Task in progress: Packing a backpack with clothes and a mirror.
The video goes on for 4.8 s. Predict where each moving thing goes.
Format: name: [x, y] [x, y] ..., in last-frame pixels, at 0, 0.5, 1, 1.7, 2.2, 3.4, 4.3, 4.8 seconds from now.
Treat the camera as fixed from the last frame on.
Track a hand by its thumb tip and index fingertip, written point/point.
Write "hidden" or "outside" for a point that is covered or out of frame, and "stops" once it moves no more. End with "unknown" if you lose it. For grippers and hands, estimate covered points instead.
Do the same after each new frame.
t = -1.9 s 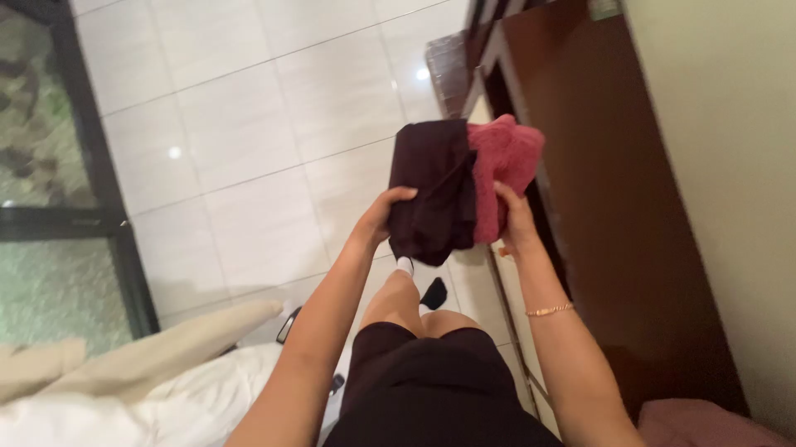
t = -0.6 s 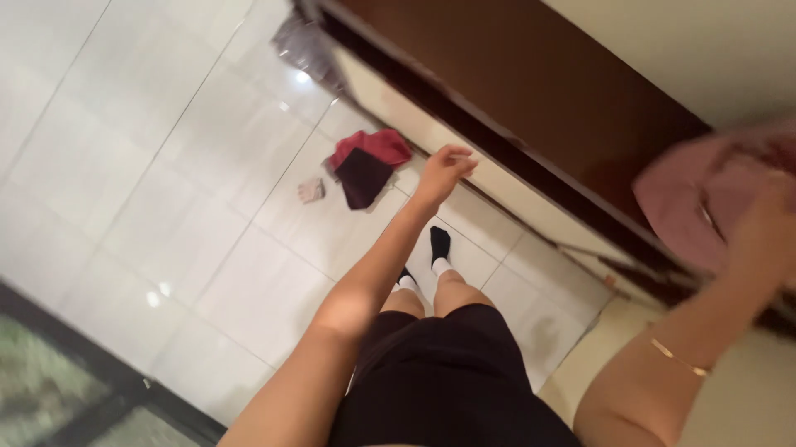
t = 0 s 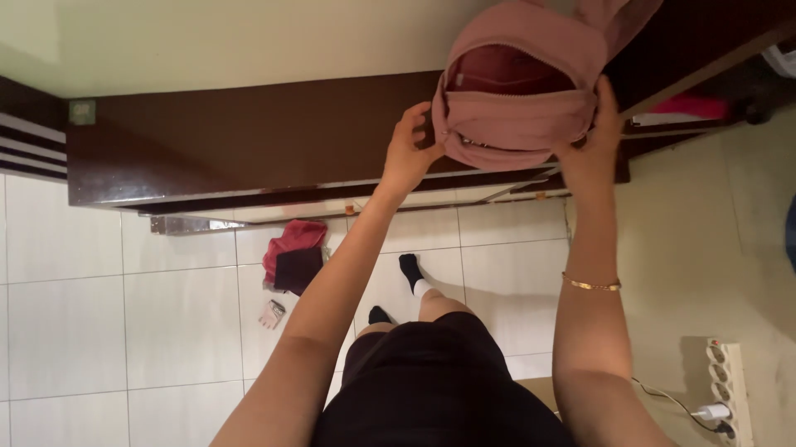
black folded garment: [297, 269] [297, 269] [297, 269] [297, 269] [297, 269] [297, 269] [297, 269] [284, 256]
pink backpack: [520, 87] [490, 131] [192, 327] outside [190, 424] [211, 401] [176, 363] [176, 363]
left hand: [443, 143]/[427, 110] [424, 162]/[421, 145] [230, 344]/[219, 312] outside [224, 419]/[217, 423] [232, 410]/[226, 416] [265, 294]/[251, 292] [292, 272]/[289, 268]
right hand: [551, 132]/[601, 77] [505, 162]/[513, 160] [292, 293]/[291, 299] [249, 388]/[235, 406] [254, 367]/[253, 378] [239, 367]/[222, 382] [274, 248]/[260, 234] [278, 246]/[277, 231]

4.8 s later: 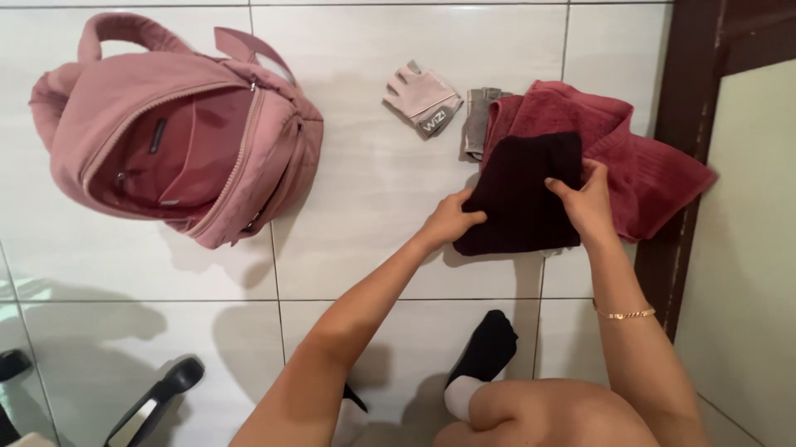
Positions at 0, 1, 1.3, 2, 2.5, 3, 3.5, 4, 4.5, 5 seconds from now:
black folded garment: [522, 195] [440, 146] [433, 143] [442, 149] [432, 151] [444, 158] [445, 159] [431, 168] [423, 193] [405, 211]
left hand: [482, 216]/[483, 194] [407, 183]/[386, 151] [405, 238]/[410, 213] [419, 227]/[431, 208] [417, 215]/[424, 195] [411, 211]/[420, 186] [423, 222]/[429, 185] [423, 206]/[429, 182] [428, 189]/[416, 187] [419, 202]/[417, 191]
right hand: [548, 179]/[578, 164] [444, 236]/[420, 198] [461, 238]/[450, 200] [463, 199]/[467, 190] [460, 215]/[452, 194] [457, 210]/[456, 204] [459, 199]/[448, 173] [441, 216]/[442, 183] [421, 218]/[432, 189] [402, 230]/[433, 158]

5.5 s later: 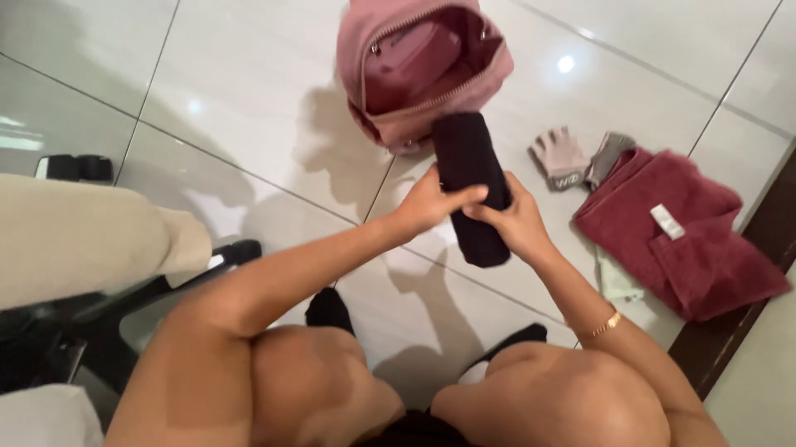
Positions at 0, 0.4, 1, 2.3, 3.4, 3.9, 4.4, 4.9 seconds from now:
black folded garment: [473, 186] [567, 80] [407, 134] [447, 105] stops
red towel: [672, 232] [672, 232] [672, 232] [672, 232] [683, 205] [731, 221] [664, 214] [502, 230]
pink backpack: [420, 68] [418, 45] [425, 113] [402, 69] [463, 89] stops
left hand: [479, 196]/[455, 161] [418, 138]/[428, 134] [404, 183]/[423, 189] [414, 148]/[407, 139] [582, 219]/[556, 190] [653, 235]/[665, 225] [535, 129]/[586, 154] [464, 231]/[461, 209]
right hand: [468, 208]/[480, 182] [560, 137]/[588, 57] [434, 130]/[433, 113] [455, 119]/[455, 125] [632, 256]/[669, 231] [642, 239]/[684, 220] [621, 265]/[639, 240] [542, 243]/[550, 227]

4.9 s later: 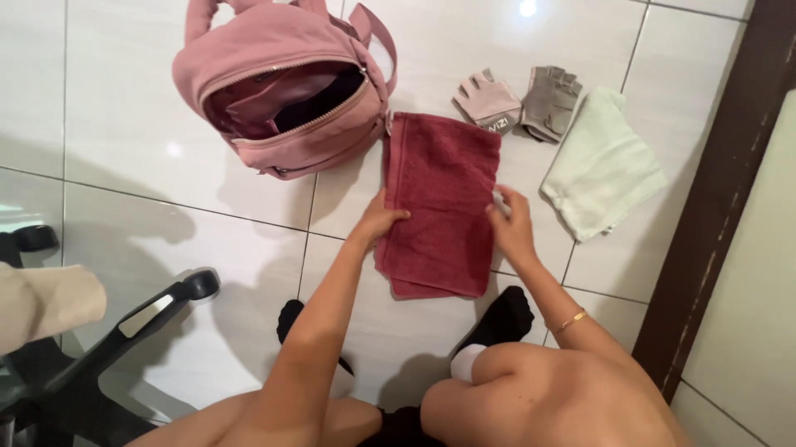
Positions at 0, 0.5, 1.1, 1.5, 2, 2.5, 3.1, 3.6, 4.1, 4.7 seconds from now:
red towel: [439, 205] [466, 171] [478, 161] [477, 165] [485, 162] [482, 164] [471, 165] [481, 163] [476, 165] [477, 156]
left hand: [410, 211]/[407, 186] [412, 187]/[396, 175] [433, 233]/[435, 231] [430, 197]/[417, 200] [433, 209]/[436, 216] [417, 204]/[432, 212] [442, 230]/[444, 233] [434, 213]/[444, 213] [448, 131]/[428, 115] [441, 142]/[418, 119]
right hand: [490, 207]/[498, 187] [531, 168]/[567, 138] [475, 251]/[446, 214] [457, 255]/[450, 216] [457, 237]/[431, 214] [450, 225]/[436, 211] [441, 203]/[430, 186] [501, 203]/[489, 174] [467, 259]/[447, 228] [470, 248]/[453, 218]

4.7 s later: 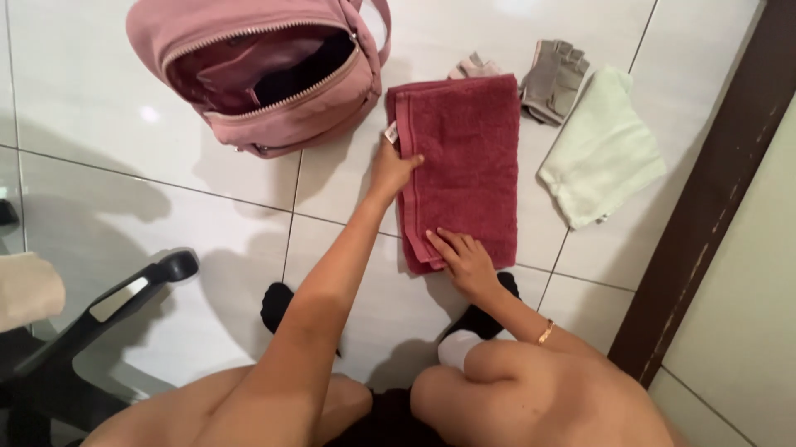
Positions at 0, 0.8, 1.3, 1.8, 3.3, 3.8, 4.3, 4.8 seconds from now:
red towel: [455, 171] [447, 178] [451, 176] [448, 175] [440, 162] [449, 157] [446, 156] [449, 166]
left hand: [419, 155]/[396, 132] [383, 161]/[371, 141] [394, 160]/[393, 159] [422, 193]/[426, 168] [422, 257]/[439, 234] [430, 225]/[435, 209] [416, 231]/[416, 211] [426, 194]/[412, 188]
right hand: [446, 262]/[430, 232] [432, 275]/[414, 236] [444, 252]/[429, 235] [421, 269]/[411, 241] [468, 221]/[460, 213] [456, 240]/[448, 219] [463, 225]/[459, 210] [463, 216]/[466, 199]

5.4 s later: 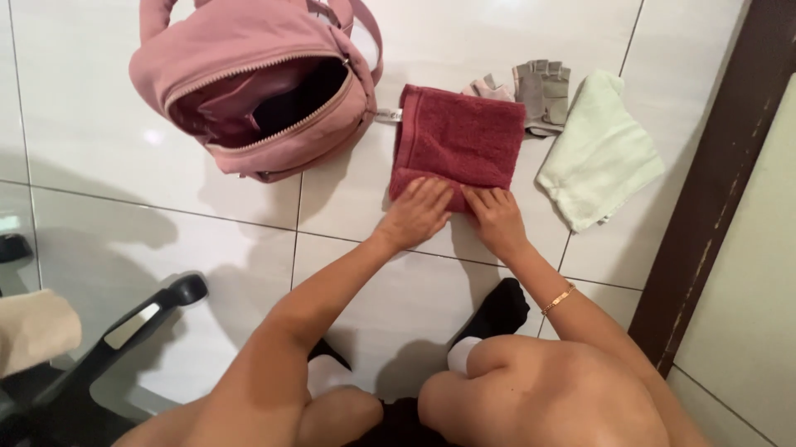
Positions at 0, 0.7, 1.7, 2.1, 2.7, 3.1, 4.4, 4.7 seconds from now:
red towel: [456, 150] [456, 165] [453, 178] [440, 167] [450, 193] [453, 192] [310, 121] [257, 172]
pink backpack: [254, 92] [254, 92] [254, 92] [254, 92] [254, 92] [254, 92] [228, 146] [242, 147]
left hand: [448, 215]/[450, 189] [451, 206]/[446, 186] [439, 216]/[445, 184] [437, 202]/[422, 201] [456, 193]/[455, 181] [461, 185]/[458, 169] [331, 194]/[345, 179] [329, 207]/[342, 199]
right hand: [470, 216]/[465, 187] [461, 220]/[455, 190] [460, 214]/[454, 185] [447, 206]/[455, 171] [443, 217]/[466, 203] [465, 213]/[513, 163] [379, 161]/[304, 82] [305, 185]/[229, 149]

